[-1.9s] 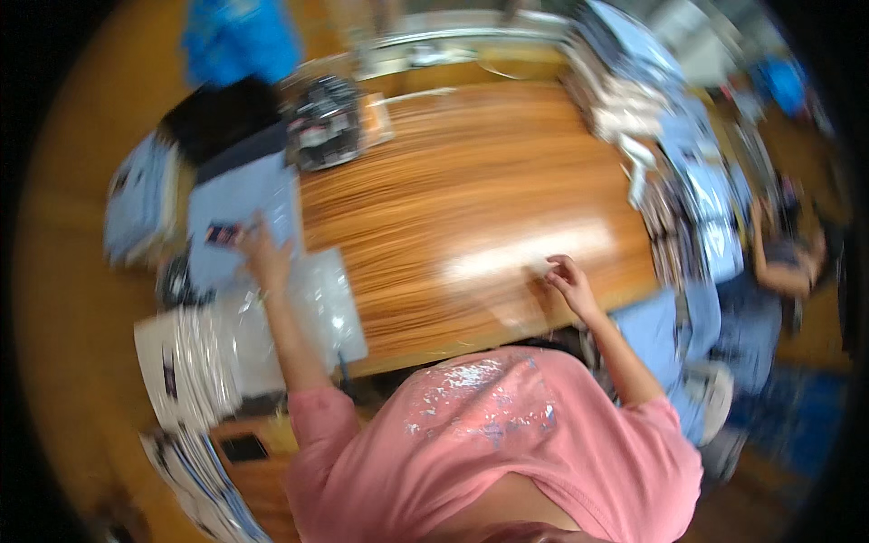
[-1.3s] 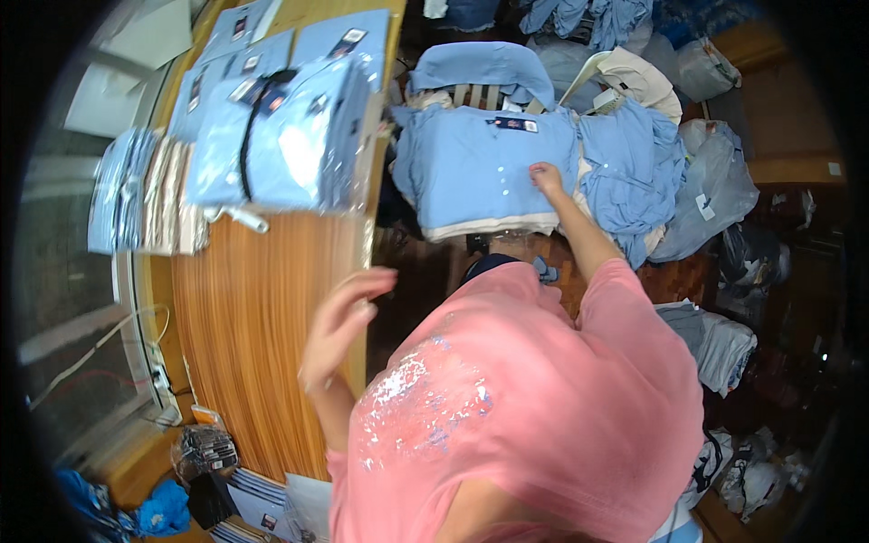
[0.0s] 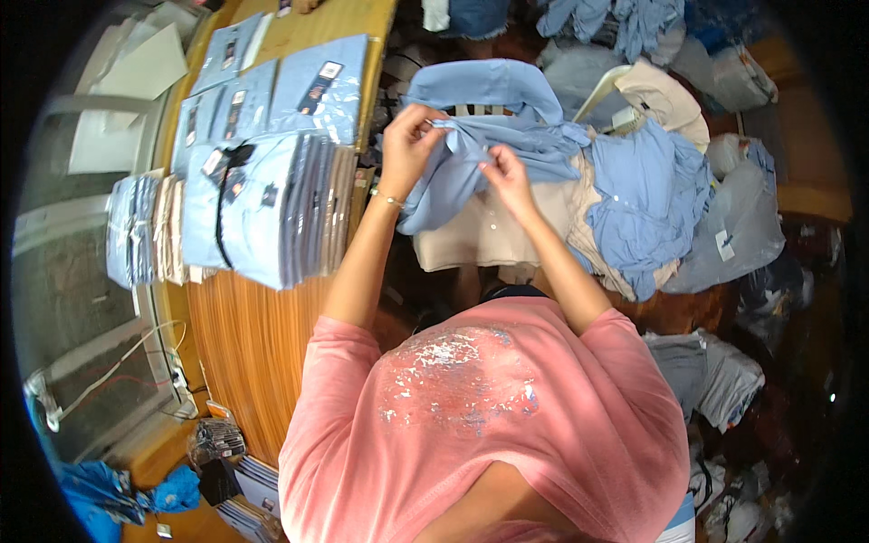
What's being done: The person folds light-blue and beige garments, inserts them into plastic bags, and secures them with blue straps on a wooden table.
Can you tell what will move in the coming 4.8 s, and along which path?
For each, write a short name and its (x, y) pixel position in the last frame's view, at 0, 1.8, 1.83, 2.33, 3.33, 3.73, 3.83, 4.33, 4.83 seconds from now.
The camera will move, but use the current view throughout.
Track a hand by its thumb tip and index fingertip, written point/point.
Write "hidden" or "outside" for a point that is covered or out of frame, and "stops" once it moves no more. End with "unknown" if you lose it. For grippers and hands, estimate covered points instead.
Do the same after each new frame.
light-blue buttoned shirt with hang tags: (468, 160) (375, 236) (374, 235) (323, 294) outside (475, 219) (453, 253) (241, 454) (213, 474)
left hand: (443, 134)/(440, 124) (422, 249)/(420, 242) (429, 256)/(427, 249) (425, 225)/(404, 192) outside (429, 285)/(426, 271) (418, 303)/(417, 289) (182, 444)/(175, 433) (190, 466)/(184, 465)
right hand: (478, 166)/(483, 165) (471, 229)/(460, 220) (467, 219)/(454, 210) (505, 133)/(490, 131) unknown

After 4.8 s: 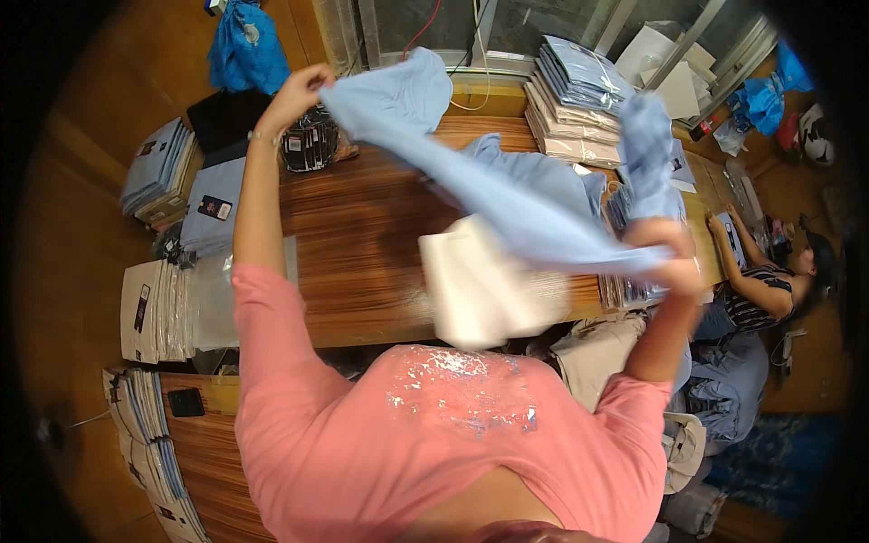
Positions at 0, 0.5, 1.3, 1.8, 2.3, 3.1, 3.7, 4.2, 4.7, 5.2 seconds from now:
light-blue buttoned shirt with hang tags: (502, 190) (405, 206) (418, 238) (426, 228) (422, 209) (398, 220) stops
tan cardboard insert sheet: hidden hidden hidden hidden hidden hidden hidden (194, 298) (403, 240) (355, 232)
left hand: (326, 92)/(327, 81) (350, 279)/(330, 262) (308, 285)/(296, 277) (306, 183)/(304, 188) (341, 217)/(336, 203) (249, 338)/(240, 338) (251, 343)/(249, 349) (285, 347)/(276, 344) (336, 297)/(318, 279) (366, 285)/(357, 258)
right hand: (628, 263)/(619, 241) (488, 236)/(496, 211) (532, 237)/(533, 219) (512, 149)/(509, 147) (524, 181)/(528, 163) (526, 220)/(537, 196) (305, 341)/(288, 336) (279, 263)/(279, 264) (461, 219)/(459, 205) (413, 219)/(422, 194)

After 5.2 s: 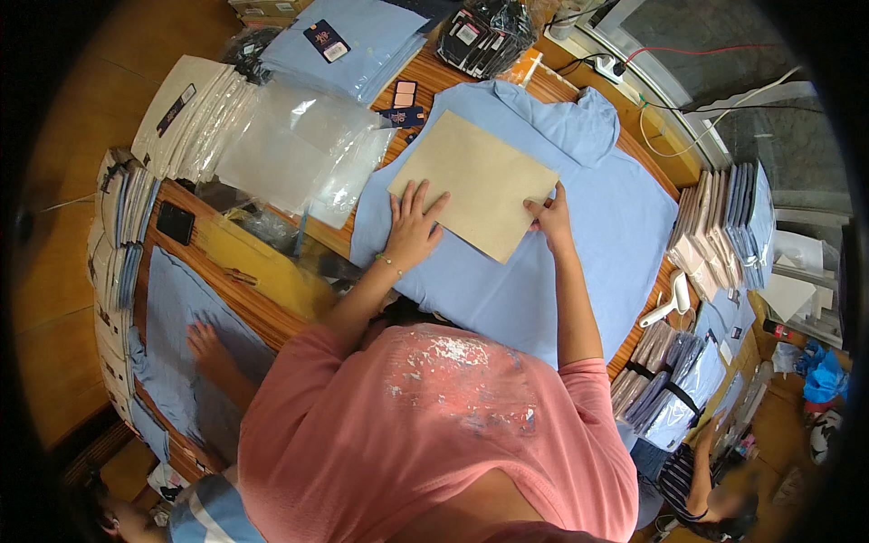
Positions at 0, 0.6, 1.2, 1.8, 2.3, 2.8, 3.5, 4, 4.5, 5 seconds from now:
light-blue buttoned shirt with hang tags: (536, 238) (536, 238) (536, 238) (557, 251) (585, 237) (602, 230) (594, 243) (534, 221) (507, 201) (509, 188)
tan cardboard insert sheet: (475, 185) (471, 183) (493, 183) stops
left hand: (436, 225)/(448, 194) (433, 223)/(436, 192) (403, 312)/(402, 321) (378, 279)/(383, 276) (497, 209)/(502, 186) (512, 197)/(512, 187) (491, 225)/(499, 212) (421, 189)/(406, 175) (426, 204)/(410, 172) (426, 208)/(411, 174)
right hand: (528, 200)/(551, 180) (521, 208)/(528, 186) (588, 332)/(602, 328) (584, 380)/(587, 380) (638, 319)/(634, 312) (637, 308)/(637, 307) (591, 328)/(611, 316) (421, 137)/(425, 131) (413, 116)/(417, 110) (420, 140)/(414, 122)

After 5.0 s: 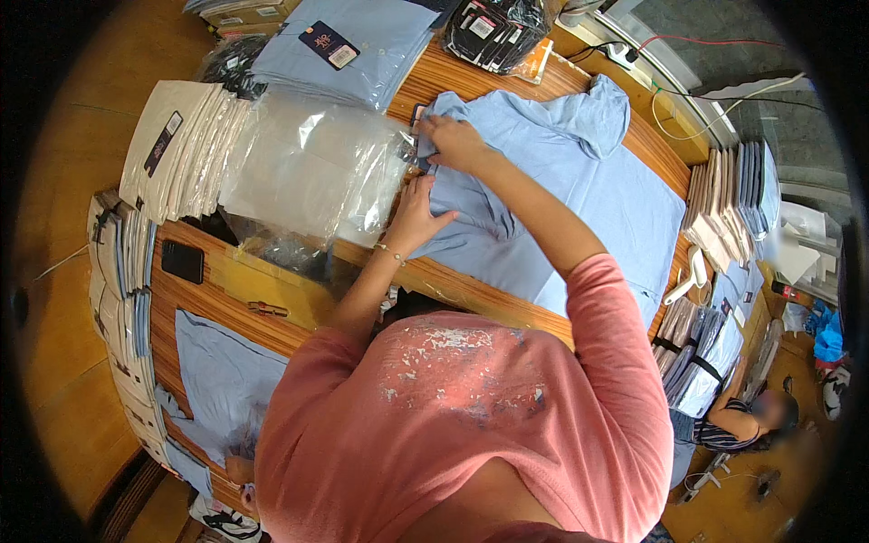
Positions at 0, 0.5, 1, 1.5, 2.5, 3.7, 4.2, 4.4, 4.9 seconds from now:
light-blue buttoned shirt with hang tags: (550, 197) (540, 201) (556, 223) (558, 223) (565, 225) (529, 239) (519, 236) (542, 261) (545, 250)
left hand: (454, 216)/(434, 181) (449, 209)/(435, 185) (481, 216)/(485, 221) (412, 225)/(419, 218) (532, 83)/(514, 70) (448, 249)/(450, 226) (451, 249)/(463, 235) (475, 182)/(483, 174) (489, 204)/(467, 199)
right hand: (436, 144)/(427, 124) (586, 65)/(588, 60) (656, 245)/(654, 238) (602, 285)/(604, 281) (694, 254)/(693, 247) (664, 254)/(665, 243) (506, 157)/(497, 147) (533, 260)/(517, 239) (649, 290)/(653, 278)

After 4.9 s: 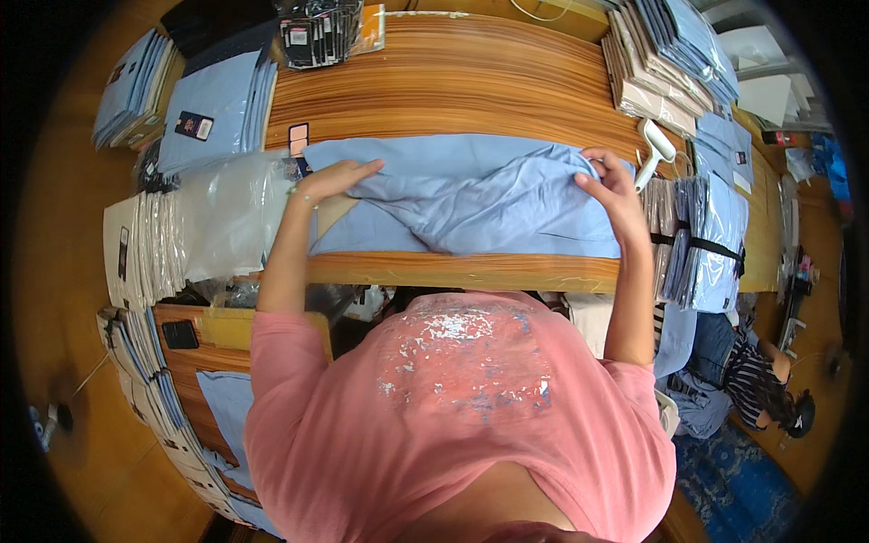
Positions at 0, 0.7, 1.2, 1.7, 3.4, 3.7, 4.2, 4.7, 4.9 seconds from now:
light-blue buttoned shirt with hang tags: (468, 194) (477, 192) (481, 191) (474, 193) (446, 201) (443, 199) (445, 191) (442, 185) (440, 185)
tan cardboard insert sheet: (333, 212) (333, 212) (333, 212) (333, 212) (397, 154) (393, 154) (394, 147) hidden hidden
left hand: (380, 178)/(367, 183) (439, 172)/(430, 139) (527, 219)/(535, 187) (540, 193)/(537, 186) (366, 201)/(357, 190) (357, 196)/(352, 189) (366, 198)/(361, 192) (354, 190)/(359, 189) (350, 187)/(357, 191)
right hand: (571, 181)/(571, 166) (602, 186)/(608, 178) (605, 211)/(609, 202) (588, 214)/(579, 180) (463, 136)/(474, 134) (455, 128)/(456, 128) (447, 125)/(441, 122) (443, 114)/(437, 100) (438, 114)/(432, 102)

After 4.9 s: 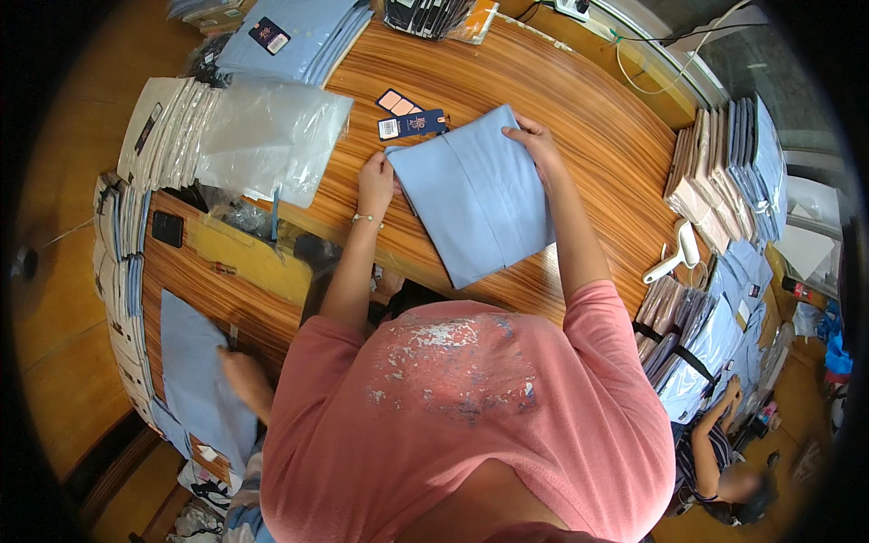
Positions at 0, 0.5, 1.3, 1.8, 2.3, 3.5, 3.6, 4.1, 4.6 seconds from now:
light-blue buttoned shirt with hang tags: (474, 194) (472, 186) (475, 177) (532, 212) (500, 233) (501, 236) stops
left hand: (390, 158)/(395, 165) (406, 166)/(392, 164) (404, 154)/(389, 146) (436, 244)/(457, 236) (435, 258)/(434, 252) (435, 275)/(433, 253) (435, 276)/(432, 254) (529, 264)/(550, 236) (520, 241)/(547, 219)
right hand: (503, 130)/(503, 115) (499, 130)/(502, 102) (495, 111)/(501, 110) (587, 283)/(588, 272) (537, 291)/(541, 292) (534, 311)/(537, 301) (531, 306)/(535, 301) (628, 243)/(633, 238) (644, 223)/(666, 227)

